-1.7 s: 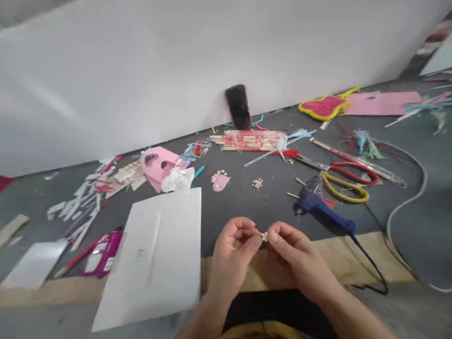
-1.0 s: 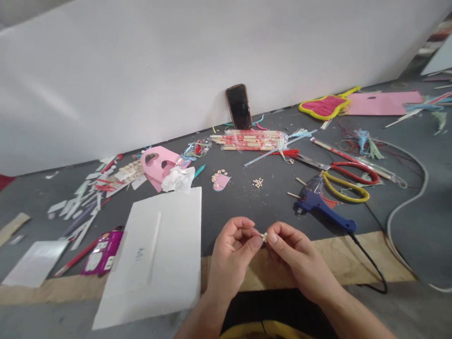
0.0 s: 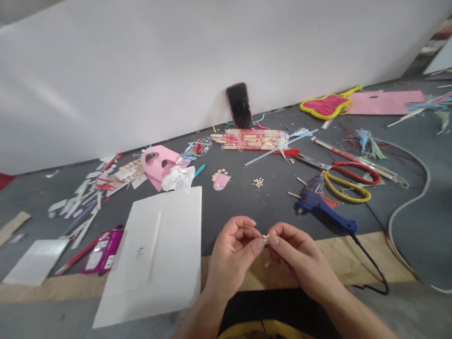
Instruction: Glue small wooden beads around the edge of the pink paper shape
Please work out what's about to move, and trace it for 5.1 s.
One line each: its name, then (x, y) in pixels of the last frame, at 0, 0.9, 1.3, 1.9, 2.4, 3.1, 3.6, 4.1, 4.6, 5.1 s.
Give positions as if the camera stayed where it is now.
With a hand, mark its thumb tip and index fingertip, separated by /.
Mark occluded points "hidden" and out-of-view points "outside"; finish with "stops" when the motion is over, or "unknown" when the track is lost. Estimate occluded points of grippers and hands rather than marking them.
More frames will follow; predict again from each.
small wooden bead cluster: (266, 239) (264, 240) (265, 239) (264, 239) (263, 240) (265, 239) (262, 239) (262, 239) (260, 241) (233, 185)
left hand: (264, 236)/(254, 225) (263, 236)/(250, 223) (264, 236)/(251, 224) (261, 237)/(249, 225) (260, 237)/(249, 226) (257, 234)/(249, 224) (260, 235)/(249, 222) (261, 237)/(250, 223) (258, 236)/(247, 221) (227, 249)/(228, 237)
right hand: (267, 232)/(271, 246) (266, 234)/(270, 248) (266, 234)/(270, 249) (264, 236)/(267, 247) (264, 236)/(268, 248) (265, 238)/(266, 245) (263, 239)/(265, 247) (265, 236)/(266, 246) (261, 238)/(263, 248) (234, 183)/(241, 190)

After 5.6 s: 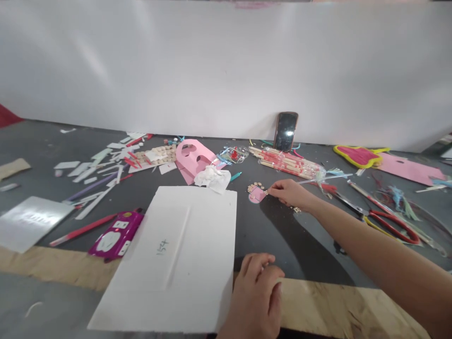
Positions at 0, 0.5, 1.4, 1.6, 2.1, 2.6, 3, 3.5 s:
right hand: (267, 192)/(266, 190) (271, 185)/(271, 182) (267, 184)/(268, 182) (263, 188)/(263, 184) (262, 185)/(262, 180) (263, 188)/(263, 183) (261, 188)/(261, 182) (274, 182)/(270, 179)

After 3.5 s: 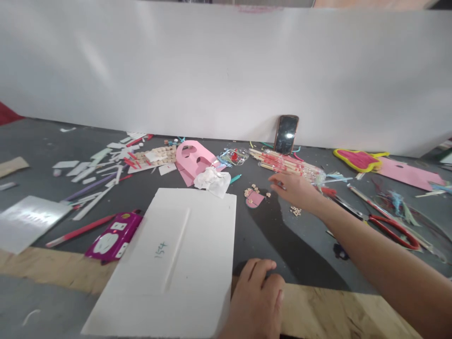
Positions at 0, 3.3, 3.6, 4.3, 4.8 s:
crumpled white tissue: (213, 181) (219, 180) (217, 181) (281, 190) (291, 254)
left hand: (274, 292)/(282, 290) (217, 181)/(213, 179) (212, 179)/(209, 177) (263, 191)/(266, 180) (250, 220)/(255, 217)

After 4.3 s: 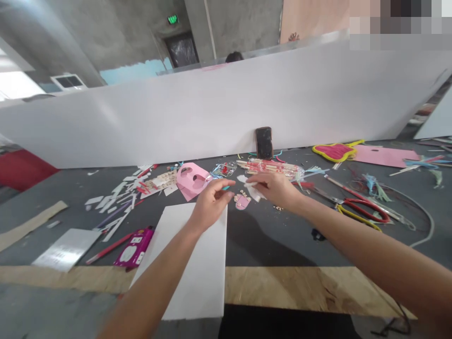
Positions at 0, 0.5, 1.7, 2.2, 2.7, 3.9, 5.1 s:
crumpled white tissue: (251, 188) (271, 239) hidden (438, 270) hidden (333, 172) (333, 172)
left hand: (232, 191)/(236, 183) (226, 214)/(232, 212) (245, 239)/(248, 236) (264, 249)/(265, 239) (248, 239)/(238, 251) (270, 207)/(280, 201) (245, 201)/(251, 197)
right hand: (255, 184)/(245, 184) (287, 243)/(270, 243) unknown

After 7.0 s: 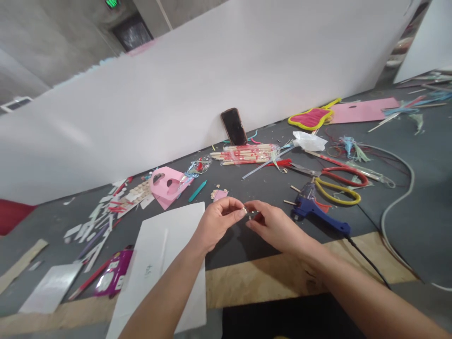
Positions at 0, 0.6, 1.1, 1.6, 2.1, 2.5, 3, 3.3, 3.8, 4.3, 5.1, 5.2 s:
small wooden bead cluster: (246, 211) (236, 213) (240, 216) (240, 217) (240, 217) (240, 217) (239, 221) (241, 226) (257, 235) (261, 235) (256, 230) (258, 229)
left hand: (247, 211)/(244, 209) (238, 213)/(236, 211) (241, 220)/(241, 214) (241, 219)/(241, 215) (241, 219)/(241, 216) (241, 219)/(241, 213) (240, 224)/(239, 218) (243, 229)/(243, 223) (258, 237)/(255, 221) (260, 236)/(256, 220) (257, 230)/(262, 222) (258, 229)/(264, 225)
right hand: (251, 221)/(243, 211) (242, 212)/(240, 215) (241, 214)/(243, 220) (241, 215)/(242, 220) (241, 215)/(242, 221) (242, 216)/(241, 220) (259, 222)/(255, 223) (267, 227)/(261, 227) (260, 231)/(257, 236) (263, 231)/(264, 239) (264, 232)/(258, 231) (262, 234)/(257, 233)

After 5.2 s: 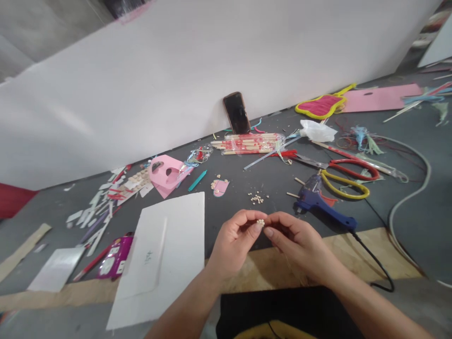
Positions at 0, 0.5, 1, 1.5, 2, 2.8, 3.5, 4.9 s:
small wooden bead cluster: (261, 222) (266, 229) (262, 230) (261, 220) (258, 214) (265, 214) stops
blue hot glue gun: (320, 206) (320, 206) (320, 206) (322, 205) (322, 214) (321, 233) (320, 233) (322, 237)
left hand: (261, 222)/(267, 218) (263, 227)/(265, 223) (262, 227)/(261, 229) (258, 218)/(257, 221) (257, 212)/(255, 215) (264, 213)/(260, 215) stops
right hand: (265, 227)/(259, 226) (267, 227)/(267, 235) (281, 222)/(274, 219) (326, 215)/(326, 197) unknown

